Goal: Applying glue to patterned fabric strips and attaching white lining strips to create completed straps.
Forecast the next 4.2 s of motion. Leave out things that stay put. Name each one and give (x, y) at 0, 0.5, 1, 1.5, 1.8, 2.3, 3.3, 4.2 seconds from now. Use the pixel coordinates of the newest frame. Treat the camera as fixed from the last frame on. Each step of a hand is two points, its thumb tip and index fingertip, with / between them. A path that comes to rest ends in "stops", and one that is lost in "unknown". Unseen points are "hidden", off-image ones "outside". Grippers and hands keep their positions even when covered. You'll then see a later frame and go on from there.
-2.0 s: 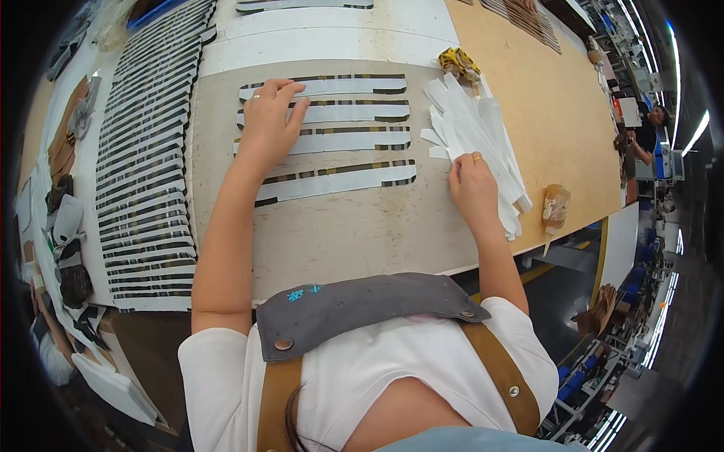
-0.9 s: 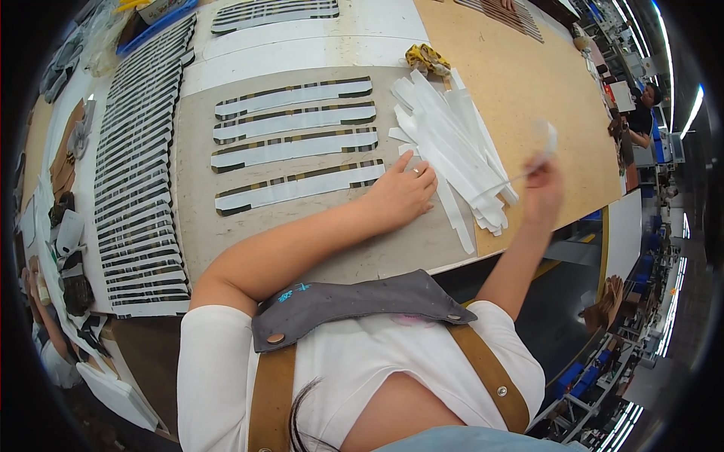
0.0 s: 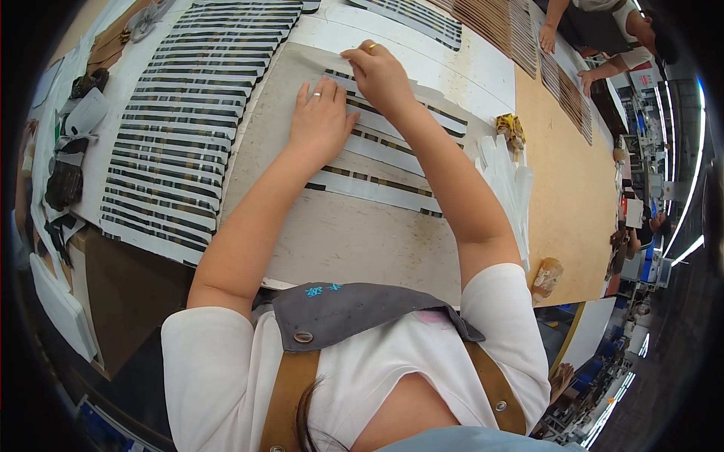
white lining strip: (368, 70) (371, 66) (423, 94) (524, 178) hidden hidden hidden hidden
plaid strap with white lining: (423, 112) (423, 112) (423, 112) (423, 112) (409, 105) (436, 104) (388, 134) (403, 66)
plaid strap with white lining: (384, 124) (384, 124) (384, 124) (384, 124) (384, 124) (384, 124) (384, 120) (403, 56)
left hand: (351, 113)/(340, 88) (358, 115)/(343, 90) (353, 114)/(340, 91) (352, 99)/(344, 75) (358, 96)/(361, 72) (363, 90)/(369, 75) (308, 106)/(306, 91) (321, 48)/(319, 45)
right hand: (351, 63)/(345, 57) (365, 62)/(350, 54) (426, 98)/(410, 90) (514, 164)/(525, 148) (451, 120)/(460, 110) (490, 125)/(488, 121) (448, 157)/(449, 150) (465, 94)/(467, 95)

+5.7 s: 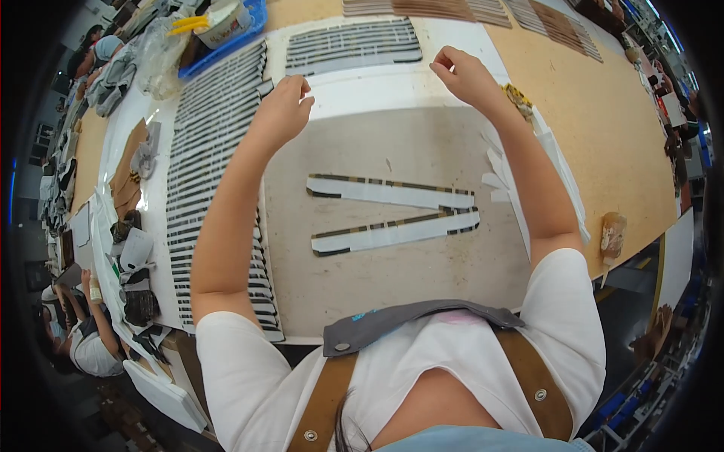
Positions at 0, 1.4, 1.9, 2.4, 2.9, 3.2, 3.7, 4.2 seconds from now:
plaid strap with white lining: (391, 193) (400, 240) (395, 241) (398, 231) (363, 74) stops
plaid strap with white lining: (396, 233) (398, 224) (394, 225) (397, 218) (362, 65) stops
left hand: (308, 105)/(306, 88) (318, 246)/(313, 230) (315, 239)/(313, 218) (316, 240)/(313, 227) (294, 79)/(288, 73) (295, 79)/(285, 68) (289, 80)/(287, 68) (323, 99)/(317, 83)
right hand: (432, 68)/(439, 62) (476, 221)/(481, 219) (477, 221)/(480, 208) (479, 210)/(484, 205) (424, 57)/(426, 58) (427, 59)/(430, 57) (428, 55)/(431, 51) (469, 65)/(468, 66)

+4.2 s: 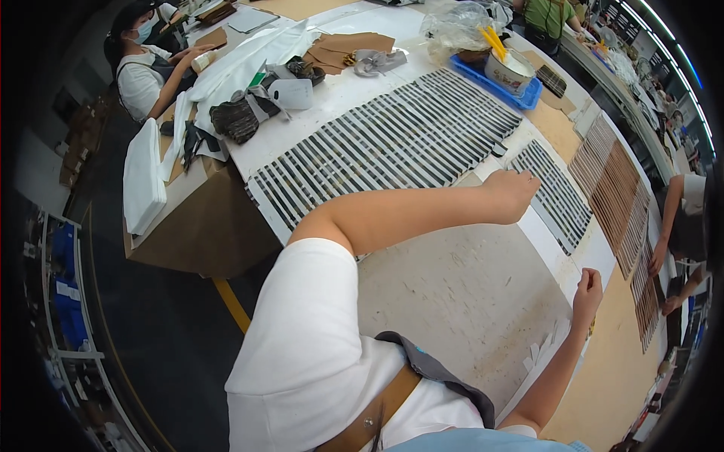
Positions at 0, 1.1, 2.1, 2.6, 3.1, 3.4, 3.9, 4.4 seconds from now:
left hand: (517, 200)/(524, 187) (424, 345)/(448, 325) (254, 108)/(242, 105) (251, 106)/(246, 101) (249, 109)/(239, 105) (251, 105)/(223, 103) (258, 109)/(234, 104) (260, 111)/(236, 98)
right hand: (586, 270)/(584, 270) (442, 354)/(456, 329) (454, 362)/(457, 342) (448, 197)/(441, 179) (305, 72)/(310, 59) (307, 65)/(307, 56) (304, 61)/(312, 63) (305, 62)/(313, 61)

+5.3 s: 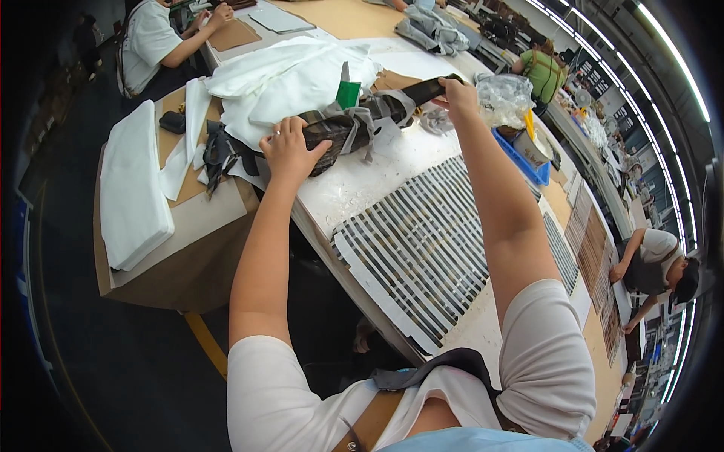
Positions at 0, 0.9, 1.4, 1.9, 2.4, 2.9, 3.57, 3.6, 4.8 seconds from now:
bunch of dark plaid fabric strips: (390, 105) (590, 340) (525, 382) (524, 368) (513, 366) (493, 373) (502, 372) (503, 373) (521, 351)
left hand: (326, 144)/(302, 125) (525, 321)/(522, 290) (557, 370)/(548, 353) (540, 325)/(545, 312) (549, 308)/(549, 323) (537, 333)/(524, 357) (537, 324)/(528, 354) (539, 327)/(529, 356) (528, 305)/(528, 293)
right hand: (441, 77)/(443, 78) (625, 290)/(621, 285) (535, 356)/(575, 328) (513, 372)/(546, 339) (527, 350)/(545, 333) (522, 357)/(529, 352) (533, 351)/(536, 345) (534, 351)/(536, 344) (528, 381)/(526, 376)

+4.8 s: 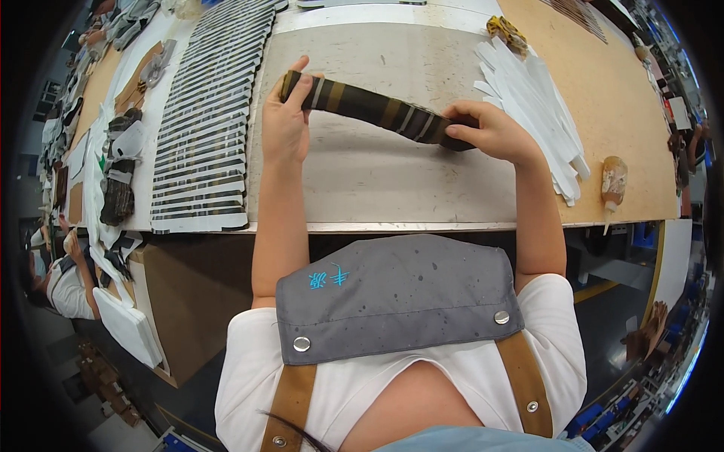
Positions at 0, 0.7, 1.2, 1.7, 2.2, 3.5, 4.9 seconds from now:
bunch of dark plaid fabric strips: (379, 111) (372, 166) (387, 170) (389, 170) (402, 163) (388, 182) (401, 176)
left hand: (303, 72)/(305, 59) (306, 154)/(311, 132) (308, 183)/(309, 173) (344, 197)/(352, 165) (353, 194)/(343, 171) (324, 177)/(310, 153) (329, 141)/(329, 138)
right hand: (450, 130)/(443, 126) (434, 194)/(423, 153) (458, 170)/(455, 153) (457, 169)/(461, 147) (468, 168)/(465, 153) (453, 178)/(454, 155) (428, 147)/(431, 134)

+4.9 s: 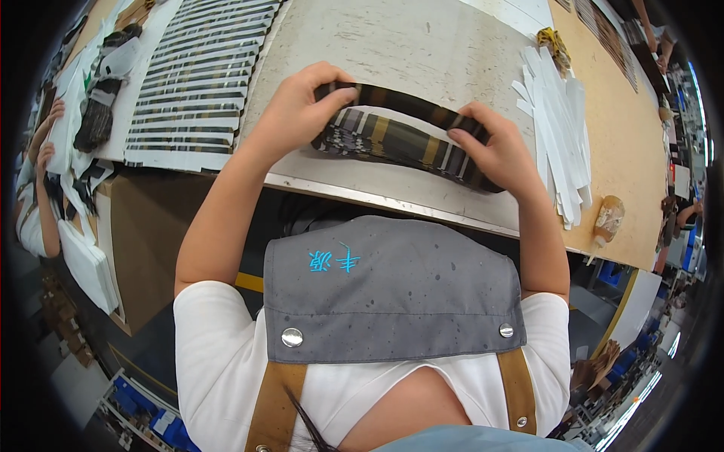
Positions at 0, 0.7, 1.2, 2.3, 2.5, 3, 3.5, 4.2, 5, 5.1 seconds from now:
bunch of dark plaid fabric strips: (402, 147) (402, 147) (402, 147) (411, 154) (425, 154) (425, 154) (425, 154) (421, 156) (416, 161) (416, 161)
dark plaid fabric strip: (402, 104) (427, 80) (424, 79) (429, 77) (429, 77) (429, 77) (429, 77) (429, 77) (429, 77) hidden
dark plaid fabric strip: hidden hidden hidden (415, 146) (430, 95) (423, 61) (425, 60) (429, 52) stops
dark plaid fabric strip: hidden hidden hidden hidden hidden hidden hidden (415, 151) (417, 111) (424, 80)
left hand: (351, 96)/(351, 92) (336, 54)/(338, 46) (374, 97)/(376, 73) (357, 141)/(360, 133) (339, 80)/(348, 70) (341, 43)/(339, 34) (411, 89)/(419, 62) (380, 150)/(392, 129) (356, 90)/(354, 84) (351, 54)/(352, 50)
right hand: (456, 132)/(461, 120) (508, 104)/(510, 98) (484, 120)/(484, 100) (462, 171)/(469, 159) (504, 123)/(503, 118) (494, 88)/(497, 83) (445, 82)/(439, 63) (429, 171)/(430, 141) (478, 144)/(484, 129) (498, 107)/(500, 92)

